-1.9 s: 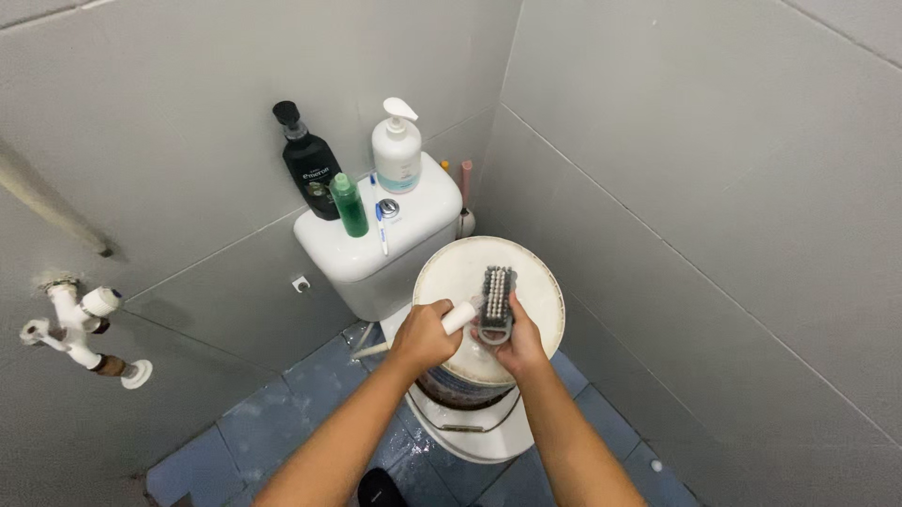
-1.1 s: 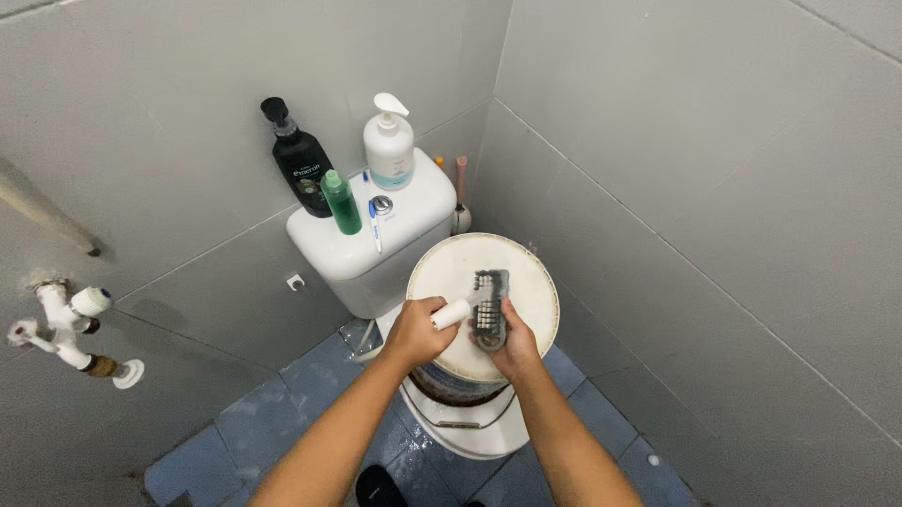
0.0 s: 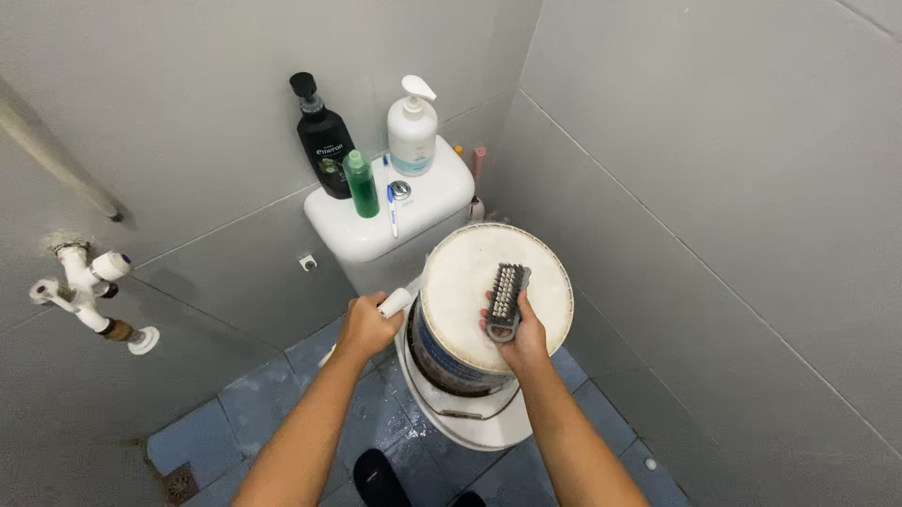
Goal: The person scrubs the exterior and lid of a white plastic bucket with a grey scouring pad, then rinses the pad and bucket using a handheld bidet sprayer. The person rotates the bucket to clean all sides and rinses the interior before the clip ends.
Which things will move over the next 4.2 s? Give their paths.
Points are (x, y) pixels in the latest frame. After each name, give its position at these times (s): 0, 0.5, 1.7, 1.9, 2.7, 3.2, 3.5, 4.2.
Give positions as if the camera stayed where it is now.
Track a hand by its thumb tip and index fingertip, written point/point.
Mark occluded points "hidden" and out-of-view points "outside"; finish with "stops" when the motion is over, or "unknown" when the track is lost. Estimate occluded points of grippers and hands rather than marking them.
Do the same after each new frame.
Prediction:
grey scrub brush: (507, 300) (518, 303) (488, 323) (491, 315) (511, 328) (502, 325) (476, 312) (476, 302)
white handheld bidet sprayer: (392, 304) (421, 350) (414, 331) (389, 344) (437, 374) (384, 348) (364, 328) (361, 322)
left hand: (399, 313)/(393, 302) (417, 365)/(422, 352) (422, 342)/(417, 332) (394, 356)/(392, 340) (429, 387)/(432, 373) (382, 360)/(386, 344) (366, 339)/(366, 327) (362, 330)/(363, 316)
right hand: (526, 292)/(501, 285) (539, 298)/(515, 290) (505, 313)/(482, 313) (509, 306)/(485, 304) (526, 325)/(509, 320) (516, 320)/(502, 314) (490, 308)/(487, 301) (463, 313)/(473, 281)

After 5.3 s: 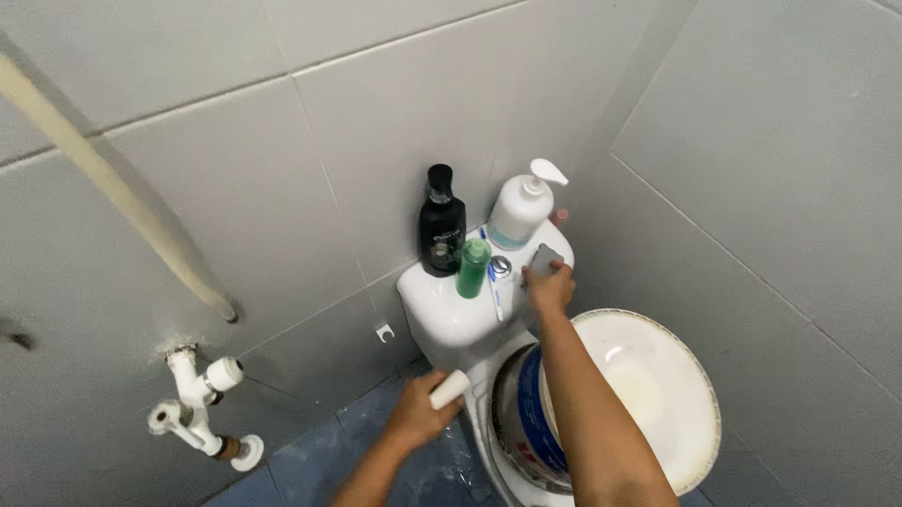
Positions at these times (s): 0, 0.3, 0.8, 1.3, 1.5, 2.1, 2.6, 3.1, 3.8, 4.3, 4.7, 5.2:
white handheld bidet sprayer: (445, 392) (459, 382) (475, 381) (502, 395) (525, 392) (563, 397) (523, 403) (515, 425) (571, 469) (608, 481) (596, 479) (580, 474)
white plastic bucket with blue and red label: (612, 404) (612, 404) (604, 402) (604, 407) (613, 413) (643, 410) (632, 407) (623, 441) (626, 432) (615, 435) (610, 437) (588, 416)
left hand: (462, 400)/(456, 384) (473, 391)/(465, 376) (486, 390)/(478, 372) (516, 403)/(505, 387) (549, 408)/(526, 390) (581, 415)/(565, 395) (546, 415)/(521, 384) (539, 436)/(515, 413) (581, 481)/(565, 469) (623, 493)/(599, 485) (612, 494)/(589, 484) (593, 491)/(574, 477)
right hand: (526, 270)/(555, 264) (538, 268)/(561, 252) (530, 352)/(601, 317) (666, 379)/(709, 374) (699, 407)/(716, 412) (720, 404)/(723, 391) (652, 404)/(691, 360) (529, 440)/(551, 402) (628, 448)/(647, 401) (596, 463)/(622, 411) (580, 463)/(601, 408) (578, 472)/(597, 410)

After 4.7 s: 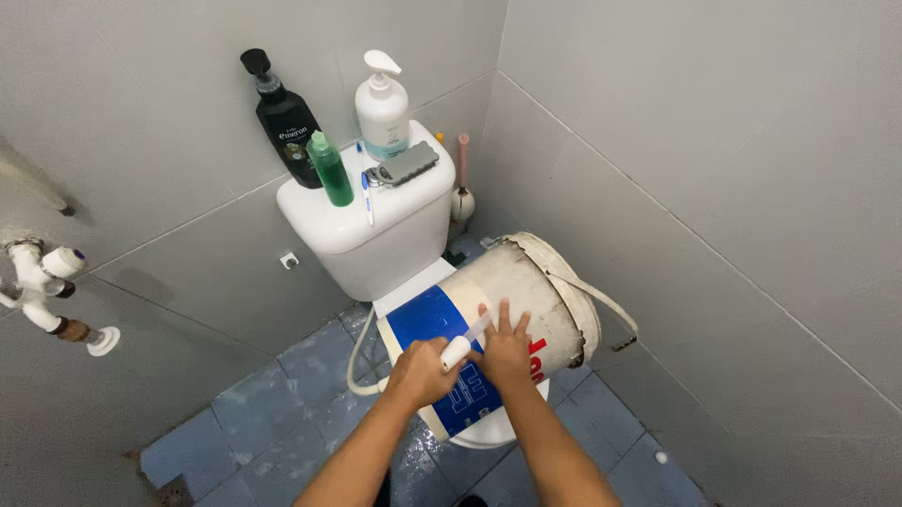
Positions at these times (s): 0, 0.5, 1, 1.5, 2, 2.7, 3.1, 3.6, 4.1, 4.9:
white handheld bidet sprayer: (452, 353) (440, 352) (430, 347) (435, 337) (434, 332) (456, 340) (475, 365) (471, 372) (458, 380) (408, 345)
white plastic bucket with blue and red label: (490, 330) (470, 313) (459, 296) (458, 287) (457, 296) (469, 332) (471, 330) (472, 329) (479, 319) (510, 307)
left hand: (465, 364)/(447, 359) (449, 363)/(436, 356) (442, 357)/(427, 353) (446, 347)/(432, 342) (445, 342)/(433, 335) (464, 350)/(455, 344) (480, 377)/(476, 367) (479, 386)/(473, 372) (465, 396)/(457, 383) (423, 358)/(414, 350)
right hand: (464, 355)/(483, 305) (463, 365)/(477, 306) (469, 341)/(472, 289) (491, 301)/(482, 270) (556, 270)/(556, 274) (561, 315)/(549, 318) (569, 317)/(557, 316) (573, 326)/(562, 327) (572, 312)/(563, 316) (439, 345)/(449, 346)

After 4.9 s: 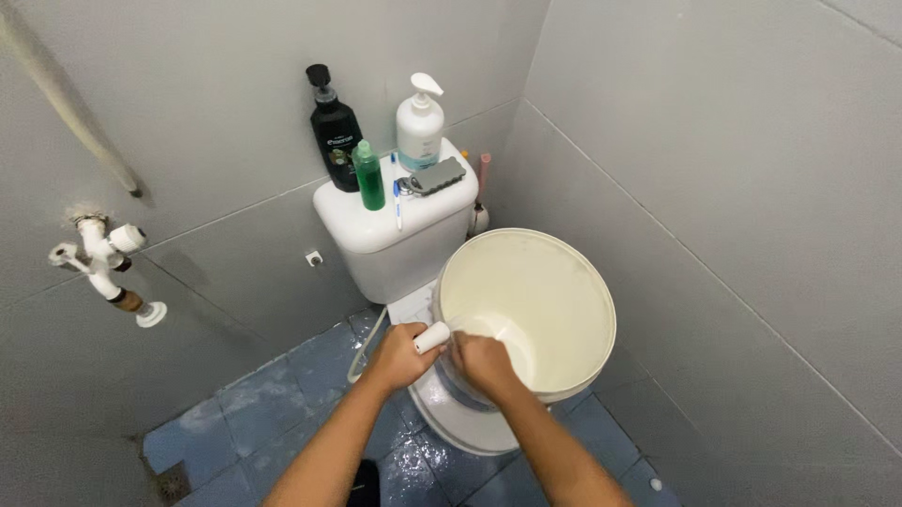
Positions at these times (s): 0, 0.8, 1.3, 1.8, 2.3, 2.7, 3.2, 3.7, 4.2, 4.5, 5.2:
white handheld bidet sprayer: (428, 338) (453, 308) (442, 292) (443, 283) (456, 311) (451, 319) (438, 329) (449, 334) (455, 337) (466, 345) (462, 359)
white plastic bucket with blue and red label: (523, 314) (520, 309) (500, 299) (481, 296) (478, 299) (475, 295) (474, 298) stops
left hand: (442, 350)/(433, 343) (463, 315)/(445, 313) (451, 300)/(436, 295) (446, 282)/(437, 291) (431, 289)/(425, 280) (426, 303)/(425, 259) (427, 298)/(422, 258) (427, 302)/(425, 268) (406, 349)/(415, 306) (421, 363)/(421, 329) (393, 335)/(404, 302)
right hand: (454, 344)/(463, 345) (473, 303)/(467, 291) (468, 373)/(444, 354) (440, 311)/(441, 295) (439, 307)/(436, 307) (428, 314)/(429, 328) (419, 325)/(418, 335) (431, 325)/(427, 334) (436, 327)/(434, 336) (447, 334)/(445, 343) (443, 352)/(447, 364)

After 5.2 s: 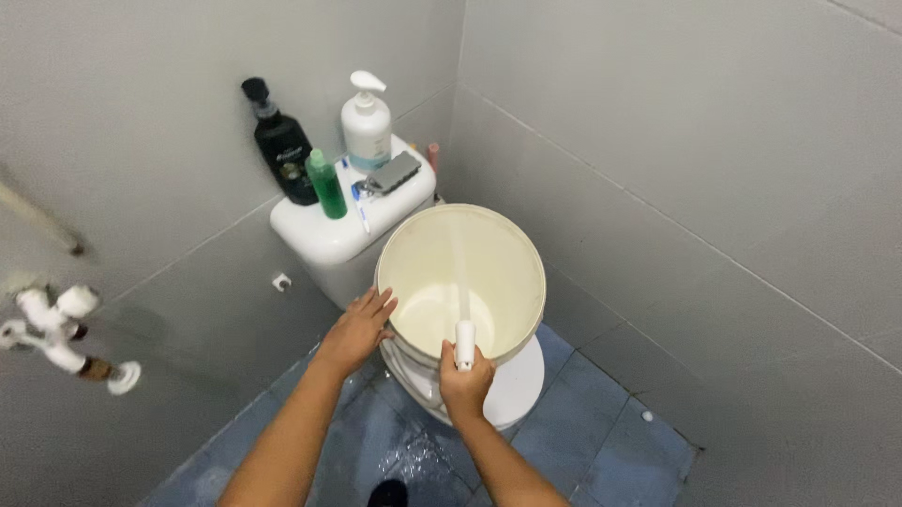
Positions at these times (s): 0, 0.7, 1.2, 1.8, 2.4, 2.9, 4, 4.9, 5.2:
white handheld bidet sprayer: (465, 345) (477, 347) (480, 349) (482, 345) (484, 342) (490, 342) (497, 338) (508, 338) (508, 337)
left hand: (392, 337)/(396, 303) (427, 355)/(424, 330) (401, 327)/(394, 273) (435, 361)/(421, 331) (413, 350)/(414, 346) (394, 347)/(395, 333) (433, 358)/(426, 356) (455, 364)/(432, 357) (438, 369)/(435, 360)
right hand: (445, 343)/(452, 353) (460, 340)/(461, 351) (463, 342)/(464, 353) (465, 338)/(465, 349) (467, 334)/(467, 345) (471, 334)/(470, 344) (479, 331)/(480, 339) (489, 332)/(487, 340) (487, 331)/(487, 341)

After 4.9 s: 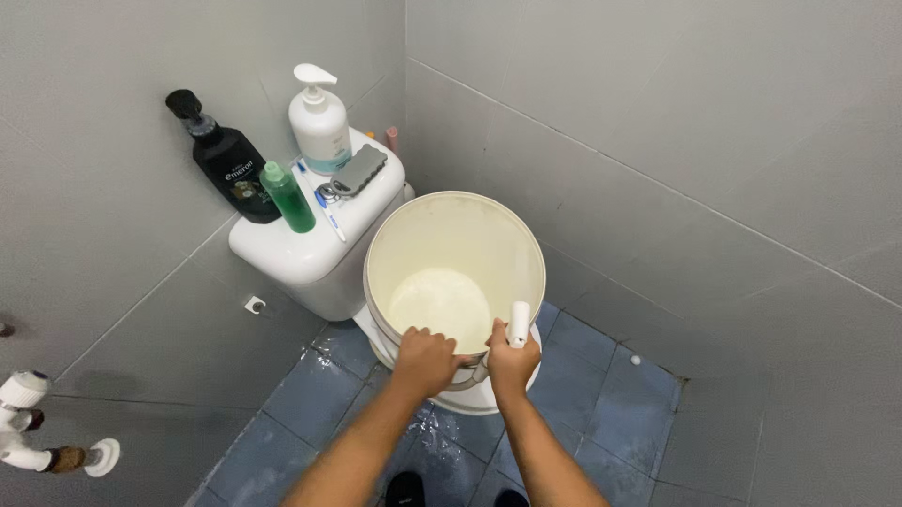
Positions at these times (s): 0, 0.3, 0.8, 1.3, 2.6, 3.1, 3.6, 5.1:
white handheld bidet sprayer: (519, 324) (518, 322) (517, 318) (517, 319) (446, 353) (458, 316) (460, 317) (378, 304)
left hand: (469, 360)/(444, 357) (452, 367)/(446, 358) (446, 367)/(454, 356) (443, 367)/(454, 361) (413, 256)/(426, 250) (416, 311)/(410, 281) (418, 312)/(409, 278) (391, 313)/(383, 299)
right hand: (499, 321)/(498, 329) (496, 321)/(497, 330) (496, 319)/(498, 331) (496, 321)/(498, 330) (430, 358)/(437, 361) (441, 326)/(447, 334) (442, 328)/(449, 338) (462, 268)/(445, 267)

